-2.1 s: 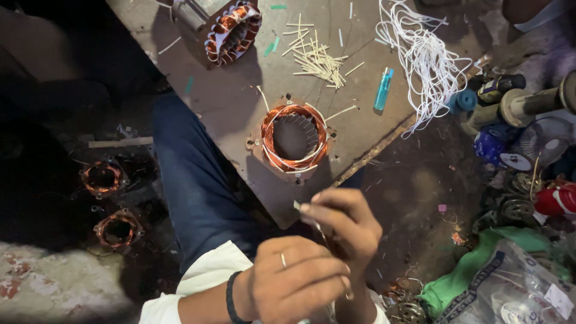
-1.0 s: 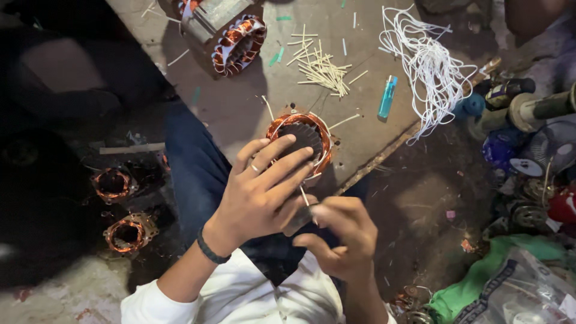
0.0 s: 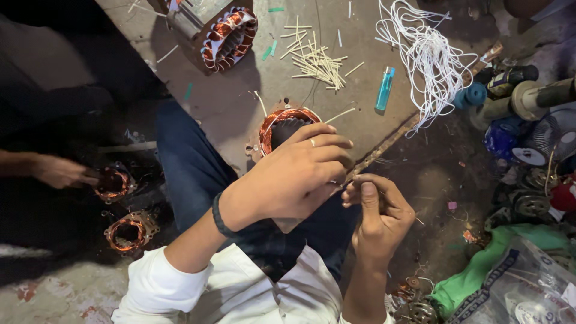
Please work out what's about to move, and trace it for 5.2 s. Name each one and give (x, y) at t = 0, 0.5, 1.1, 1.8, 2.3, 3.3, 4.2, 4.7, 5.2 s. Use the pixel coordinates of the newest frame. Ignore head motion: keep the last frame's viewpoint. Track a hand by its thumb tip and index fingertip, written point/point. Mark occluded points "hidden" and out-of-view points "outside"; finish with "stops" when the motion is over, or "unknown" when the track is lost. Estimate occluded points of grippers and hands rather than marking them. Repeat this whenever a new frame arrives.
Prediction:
left hand: (334, 192)/(341, 179) (329, 191)/(334, 180) (322, 197)/(330, 186) (320, 196)/(328, 188) (320, 198)/(329, 188) (329, 203)/(330, 187) (322, 199)/(324, 191) (321, 201)/(319, 193) (325, 208)/(336, 186)
right hand: (366, 183)/(360, 178) (346, 186)/(352, 181) (341, 197)/(346, 192) (338, 196)/(344, 193) (340, 198)/(345, 193) (356, 201)/(358, 197) (341, 200)/(343, 193) (337, 197)/(342, 193) (331, 225)/(335, 205)

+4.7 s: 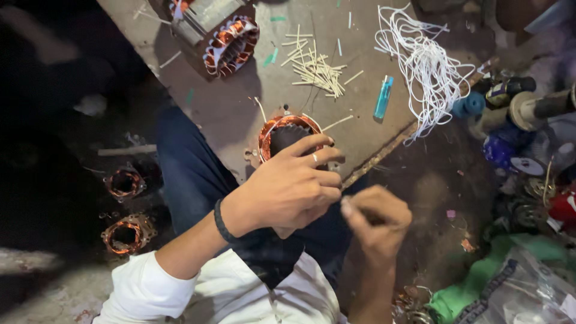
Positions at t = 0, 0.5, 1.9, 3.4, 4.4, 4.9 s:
copper-wound motor stator: (290, 145) (288, 141) (296, 149) stops
left hand: (322, 207)/(321, 198) (327, 213)/(338, 192) (271, 200)/(291, 179) (274, 173)/(277, 160) (260, 163)/(278, 150) (260, 158)/(279, 151)
right hand: (338, 203)/(343, 199) (332, 231)/(335, 211) (330, 186)/(321, 207) (308, 178)/(315, 160) (291, 176)/(293, 165) (287, 172)/(294, 169)

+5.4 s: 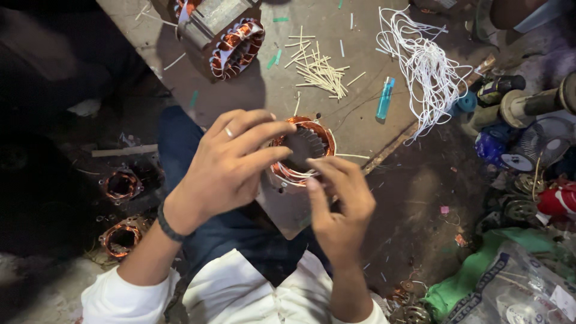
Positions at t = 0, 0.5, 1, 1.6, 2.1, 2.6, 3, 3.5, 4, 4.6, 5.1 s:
copper-wound motor stator: (301, 150) (300, 149) (301, 150) (300, 149) (299, 148) (296, 151) (286, 151) (295, 143) (291, 139) stops
short cream insulation sleeve: hidden hidden hidden hidden hidden hidden hidden hidden hidden (393, 199) (398, 238)
left hand: (263, 164)/(283, 149) (270, 187)/(291, 168) (286, 181)/(294, 168) (285, 181)/(292, 171) (288, 180)/(293, 171) (259, 192)/(242, 161) (292, 211)/(224, 142) (289, 196)/(247, 101) (295, 170)/(293, 160) (330, 208)/(327, 200) (347, 230)/(351, 228)
right hand: (309, 179)/(312, 165) (307, 174)/(311, 167) (313, 178)/(313, 166) (309, 172)/(312, 164) (326, 176)/(331, 167) (329, 182)/(335, 164) (327, 210)/(319, 199) (339, 85)/(351, 68) (348, 82)/(356, 66) (393, 198)/(392, 192) (394, 232)/(399, 234)

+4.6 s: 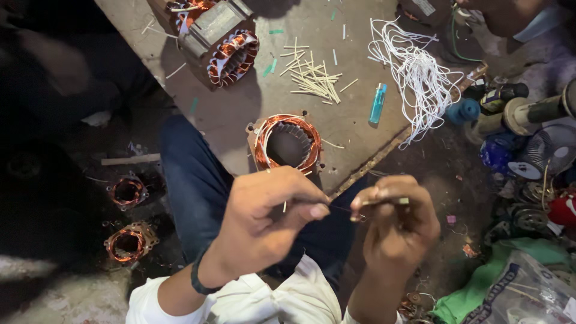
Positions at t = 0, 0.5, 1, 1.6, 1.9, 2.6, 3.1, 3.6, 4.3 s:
short cream insulation sleeve: (385, 202) (389, 239) (379, 229) (371, 227) (384, 226) (368, 226) (358, 223) (353, 216) (295, 184)
left hand: (321, 211)/(317, 202) (337, 232)/(340, 229) (332, 227)/(333, 223) (331, 231)/(334, 223) (333, 228)/(332, 222) (340, 229)/(342, 214) (337, 223)/(329, 211) (336, 216)/(331, 189) (307, 323)/(311, 315)
right hand: (384, 201)/(384, 195) (385, 233)/(389, 235) (375, 222)/(379, 221) (368, 221)/(375, 219) (377, 222)/(387, 218) (365, 218)/(370, 219) (363, 253)/(362, 216) (348, 212)/(349, 206) (310, 176)/(315, 158)

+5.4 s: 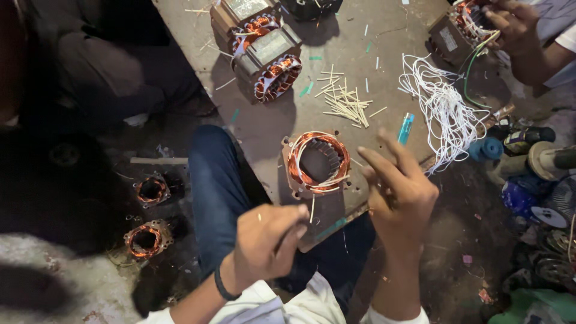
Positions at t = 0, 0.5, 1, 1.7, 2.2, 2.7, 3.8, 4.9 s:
left hand: (302, 225)/(300, 210) (360, 216)/(381, 194) (350, 216)/(360, 203) (344, 220)/(354, 204) (342, 214)/(351, 200) (345, 218)/(354, 209) (329, 221)/(345, 206) (340, 218)/(351, 209)
right hand: (368, 171)/(366, 146) (378, 207)/(375, 204) (374, 208)/(375, 203) (367, 214)/(369, 212) (366, 215)/(366, 211) (365, 215)/(365, 212) (353, 227)/(359, 219) (353, 230)/(355, 221)

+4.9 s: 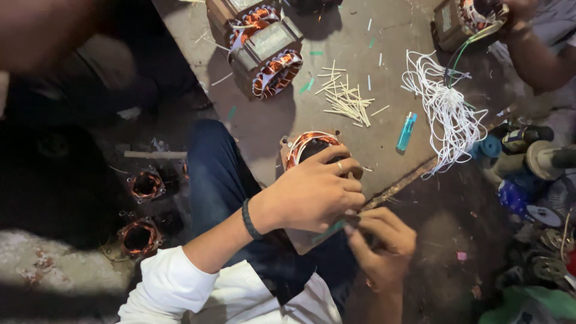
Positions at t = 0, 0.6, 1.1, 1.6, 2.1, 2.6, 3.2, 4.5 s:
left hand: (338, 217)/(350, 208) (333, 220)/(344, 209) (331, 221)/(349, 208) (333, 220)/(338, 210) (340, 218)/(340, 208) (337, 221)/(340, 210) (331, 210)/(349, 198) (307, 200)/(317, 186)
right hand: (351, 230)/(354, 220) (349, 219)/(355, 217) (365, 220)/(366, 216) (358, 223)/(362, 217) (357, 214)/(361, 207) (345, 222)/(353, 218) (359, 229)/(359, 212) (337, 211)/(334, 211)

